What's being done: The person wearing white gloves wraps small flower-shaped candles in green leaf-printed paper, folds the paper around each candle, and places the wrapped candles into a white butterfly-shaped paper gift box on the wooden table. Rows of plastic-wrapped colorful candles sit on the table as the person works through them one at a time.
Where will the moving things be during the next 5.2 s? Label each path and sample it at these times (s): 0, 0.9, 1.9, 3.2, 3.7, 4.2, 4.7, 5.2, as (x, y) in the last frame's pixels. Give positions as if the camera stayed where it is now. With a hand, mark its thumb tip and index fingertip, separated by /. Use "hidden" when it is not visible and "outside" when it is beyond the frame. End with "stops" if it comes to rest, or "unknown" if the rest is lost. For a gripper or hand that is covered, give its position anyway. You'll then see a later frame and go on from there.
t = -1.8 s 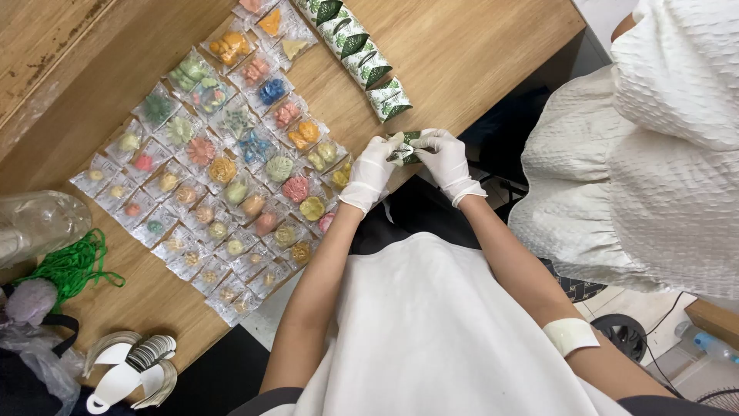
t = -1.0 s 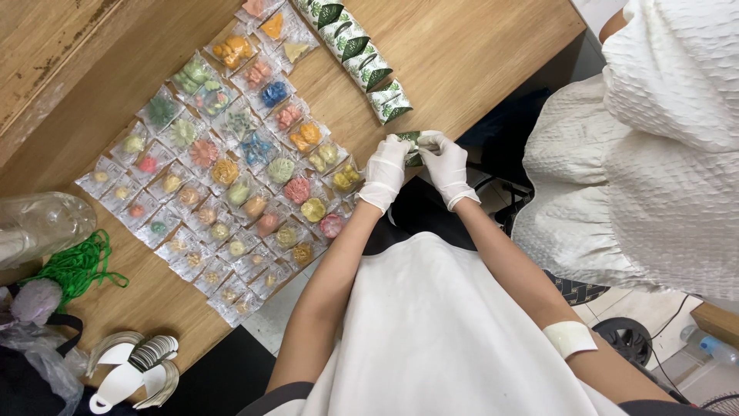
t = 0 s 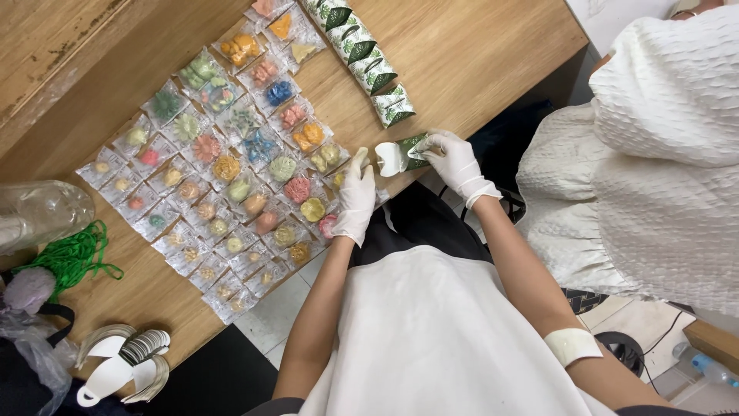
green leaf-printed paper gift box: (406, 154) (410, 156) (409, 156) (417, 160) (426, 68) (378, 44) (379, 51) (368, 48)
left hand: (369, 167)/(364, 150) (401, 162)/(395, 140) (410, 163)/(403, 144) (400, 122)/(390, 112) (393, 134)/(377, 107) (326, 255)/(307, 246) (321, 263)/(300, 254) (193, 343)/(174, 355)
right hand: (423, 155)/(424, 146) (416, 158)/(417, 149) (419, 156)/(419, 146) (426, 161)/(426, 151) (439, 61)/(439, 54) (389, 32)/(387, 27) (392, 42)/(387, 24) (405, 76)/(403, 57)

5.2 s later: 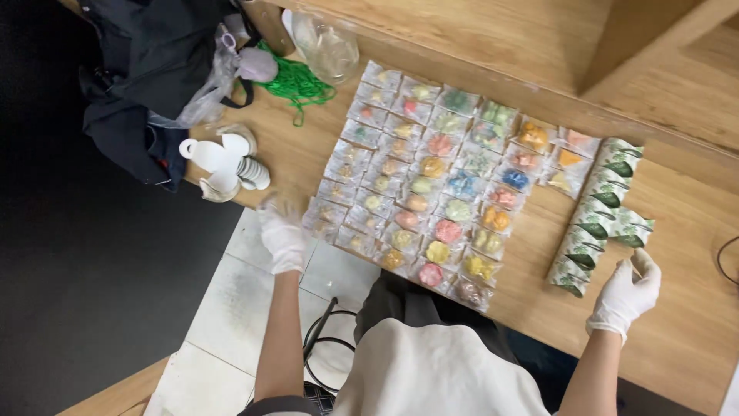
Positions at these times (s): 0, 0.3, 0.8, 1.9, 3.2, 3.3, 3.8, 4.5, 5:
leaf-printed butterfly gift box, white inside: (217, 159) (214, 152) (216, 165) (437, 247) (491, 294) (497, 296) (497, 288) stops
plastic-wrapped pale yellow candle: (561, 181) (561, 181) (561, 181) (542, 168) (523, 325) (518, 317) (510, 288) (502, 290) (493, 291)
left hand: (294, 205)/(276, 195) (251, 162)/(232, 151) (215, 170)/(212, 165) (434, 294)/(442, 282) (469, 320)/(470, 316) (467, 321)/(476, 311) (463, 322)/(479, 304) (486, 308)/(499, 299) (481, 308)/(503, 301)
right hand: (624, 262)/(639, 252) (601, 267)/(619, 257) (606, 295)/(621, 287) (552, 155)/(544, 146) (527, 326)/(531, 327) (518, 318)/(525, 323) (508, 296)/(516, 301) (505, 294)/(524, 295) (575, 287)/(582, 285)

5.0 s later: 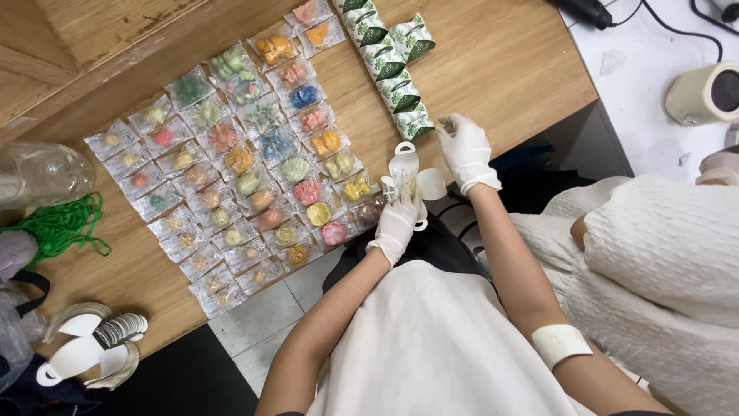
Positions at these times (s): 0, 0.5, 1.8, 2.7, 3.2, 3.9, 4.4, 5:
green leaf-printed paper gift box: (413, 121) (413, 121) (413, 121) (406, 122) outside (394, 8) (409, 4) (409, 4)
green leaf-printed paper gift box: (400, 91) (398, 97) hidden outside outside outside outside hidden
left hand: (407, 209)/(415, 187) (410, 215)/(412, 194) (343, 239)/(325, 221) (367, 218)/(354, 196) (351, 230)/(334, 212) (346, 234)/(328, 215) (375, 220)/(352, 193) (399, 185)/(373, 161)
right hand: (437, 129)/(442, 121) (408, 90)/(401, 81) outside (419, 121)/(414, 111) outside (402, 0)/outside (454, 54)/(457, 35) (436, 186)/(438, 179)

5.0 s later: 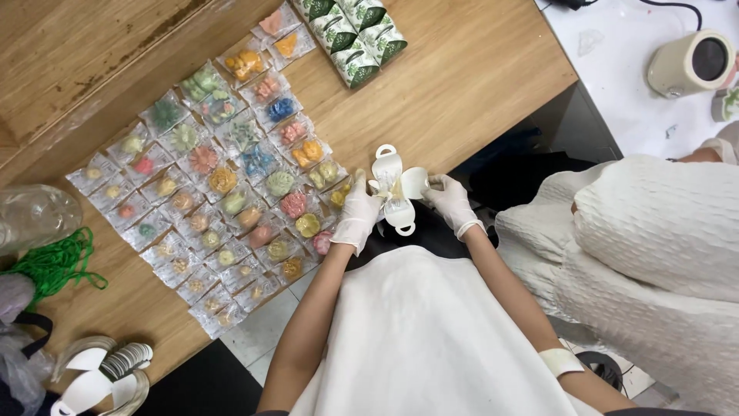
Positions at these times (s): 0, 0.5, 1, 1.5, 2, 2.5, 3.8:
leaf-printed butterfly gift box, white inside: (394, 188) (396, 160) (393, 163) (398, 155) (392, 157) stops
plastic-wrapped pale yellow candle: (394, 188) (395, 158) (393, 163) (399, 153) (391, 157) (391, 160) hidden
left hand: (386, 192)/(359, 170) (383, 148)/(369, 138) (394, 202)/(394, 200) (394, 157)/(377, 150) (379, 172)/(365, 144) (388, 181)/(382, 141) (384, 159)/(384, 152)
right hand: (423, 190)/(425, 181) (414, 184)/(427, 160) (397, 147)/(402, 128) (398, 159)/(414, 147) (398, 155)/(413, 149) (398, 160)/(422, 147) (395, 171)/(396, 150)

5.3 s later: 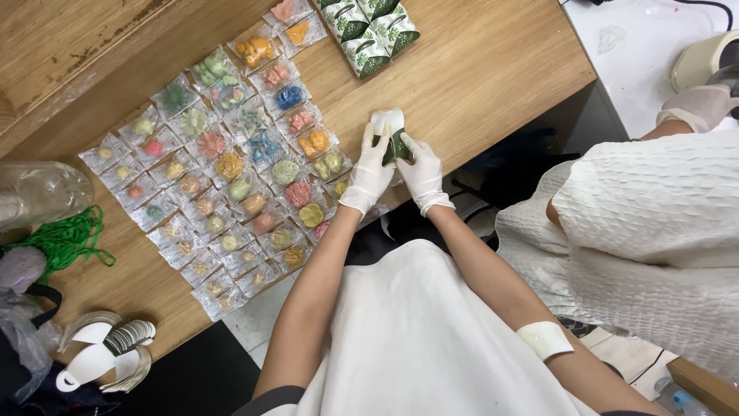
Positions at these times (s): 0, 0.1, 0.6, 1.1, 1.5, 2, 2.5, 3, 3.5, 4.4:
left hand: (394, 166)/(386, 120) (395, 164)/(387, 122) (396, 155)/(393, 130) (387, 150)/(386, 153) (381, 157)/(359, 123) (393, 164)/(391, 135) (396, 156)/(396, 129) (397, 155)/(393, 119) (376, 160)/(357, 137) (397, 153)/(388, 132)
right hand: (397, 158)/(402, 133) (398, 160)/(401, 136) (394, 153)/(399, 147) (403, 148)/(400, 139) (405, 147)/(405, 141) (406, 149)/(405, 143) (409, 144)/(410, 135) (411, 143)/(413, 133) (413, 127)/(413, 107) (417, 146)/(419, 137)

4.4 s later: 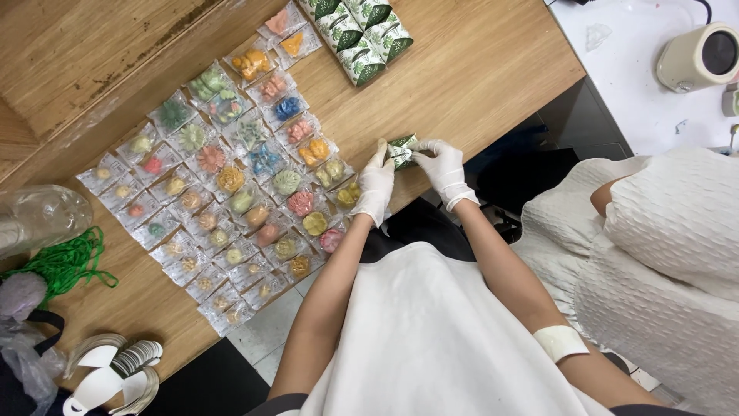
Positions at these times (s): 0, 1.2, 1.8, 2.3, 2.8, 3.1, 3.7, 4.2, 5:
leaf-printed butterfly gift box, white inside: (402, 153) (399, 153) (413, 108) (406, 84) (421, 85) stops
leaf-printed butterfly gift box, white inside: (99, 387) (99, 387) (99, 387) (99, 387) (99, 387) (99, 387) (98, 389) (298, 192) (400, 162)
left hand: (392, 161)/(382, 140) (399, 160)/(385, 133) (361, 195)/(338, 172) (327, 233)/(306, 222) (311, 257)/(291, 250) (167, 332)/(122, 355) (121, 377)/(123, 375) (326, 229)/(324, 215) (397, 216)/(394, 183)
right hand: (412, 155)/(414, 145) (411, 152)/(412, 146) (424, 106)/(420, 100) (413, 75)/(411, 70) (422, 89)/(417, 68) (437, 106)/(434, 93) (420, 124)/(418, 107) (429, 133)/(421, 129) (451, 130)/(458, 102)

